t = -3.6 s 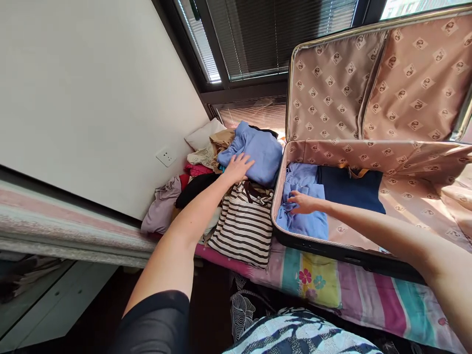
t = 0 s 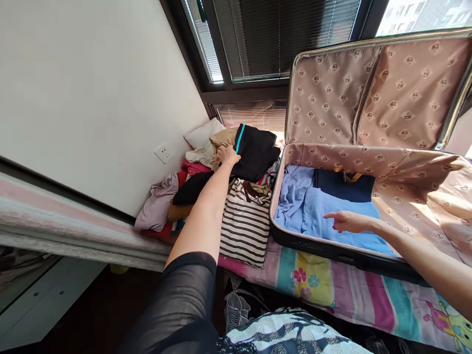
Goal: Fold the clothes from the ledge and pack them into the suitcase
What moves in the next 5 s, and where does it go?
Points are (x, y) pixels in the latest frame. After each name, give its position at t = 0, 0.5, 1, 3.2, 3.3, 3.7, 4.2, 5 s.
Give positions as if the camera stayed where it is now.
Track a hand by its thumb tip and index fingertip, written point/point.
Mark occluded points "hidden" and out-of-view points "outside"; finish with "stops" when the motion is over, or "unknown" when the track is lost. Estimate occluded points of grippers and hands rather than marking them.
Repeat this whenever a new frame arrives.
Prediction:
black garment with turquoise stripe: (255, 151) (258, 153) (256, 153) (302, 197) stops
plain black garment: (192, 188) (192, 188) (192, 188) (192, 188) (192, 188) (192, 188) (192, 188) (199, 134)
left hand: (240, 158)/(230, 148) (247, 157)/(243, 147) (251, 143)/(249, 141) (295, 228)/(303, 220) (293, 209)/(301, 199) (234, 216)/(223, 198) (220, 218)/(207, 206) (176, 104)/(177, 101)
right hand: (334, 228)/(321, 219) (332, 229)/(322, 219) (336, 226)/(325, 217) (303, 230)/(291, 207) unknown

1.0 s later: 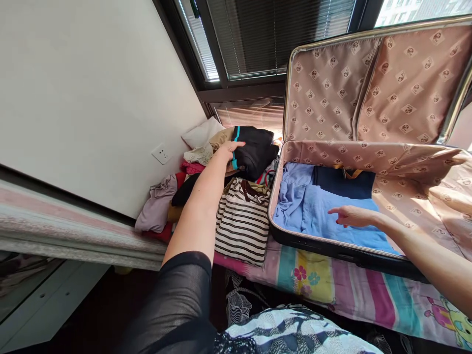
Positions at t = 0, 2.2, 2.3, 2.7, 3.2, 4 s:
black garment with turquoise stripe: (254, 151) (301, 196) stops
plain black garment: (185, 190) (185, 190) (185, 190) (185, 190) (185, 190) (194, 134)
left hand: (249, 142)/(247, 140) (295, 227)/(302, 218) (292, 207)/(300, 197) (233, 216)/(222, 198) (220, 218)/(206, 207) (169, 104)/(170, 101)
right hand: (336, 223)/(325, 215) (303, 229)/(291, 205) unknown

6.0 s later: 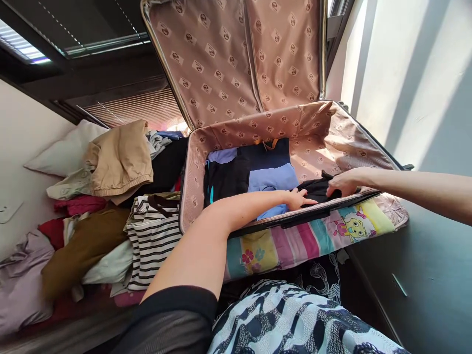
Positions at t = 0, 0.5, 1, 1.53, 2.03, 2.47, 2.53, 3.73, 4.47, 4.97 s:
plain black garment: (319, 189) (322, 193) (317, 195) (312, 198) stops
beige trousers: (120, 158) (120, 158) (120, 158) (117, 159) (122, 158) (109, 152) (107, 151) (199, 116) (226, 107) (189, 25)
left hand: (307, 211)/(318, 202) (311, 213)/(318, 204) (285, 204)/(292, 199) (161, 176)/(129, 165) (115, 143)/(101, 151) unknown

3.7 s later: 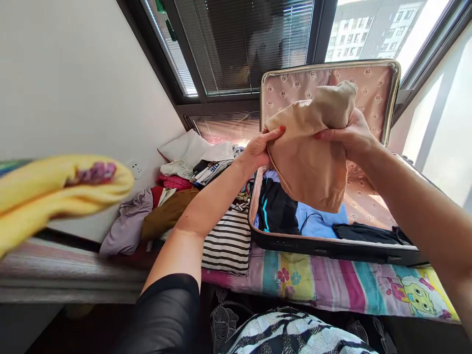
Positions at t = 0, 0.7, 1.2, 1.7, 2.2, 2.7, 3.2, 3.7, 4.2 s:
beige trousers: (311, 146) (326, 144) (342, 109) (338, 138) (311, 218) (309, 222) (307, 225) stops
left hand: (284, 123)/(285, 124) (283, 132)/(271, 127) unknown
right hand: (315, 138)/(323, 115) (354, 125)/(368, 116) (438, 50)/(408, 49) (338, 110)/(343, 111) (287, 203)/(284, 193) (324, 236)/(306, 226) (321, 234)/(307, 225) (316, 206)/(313, 199) (314, 207)/(310, 205)

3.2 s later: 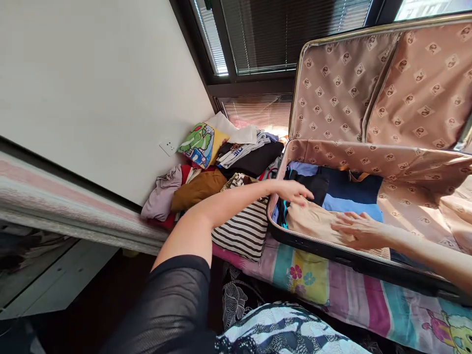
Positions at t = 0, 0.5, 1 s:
right hand: (346, 241)/(329, 228) (344, 209)/(341, 200) (342, 209)/(338, 206)

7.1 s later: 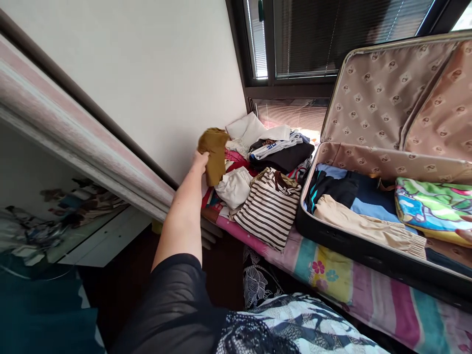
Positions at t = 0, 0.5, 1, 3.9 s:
mustard brown garment: hidden (303, 144) outside hidden

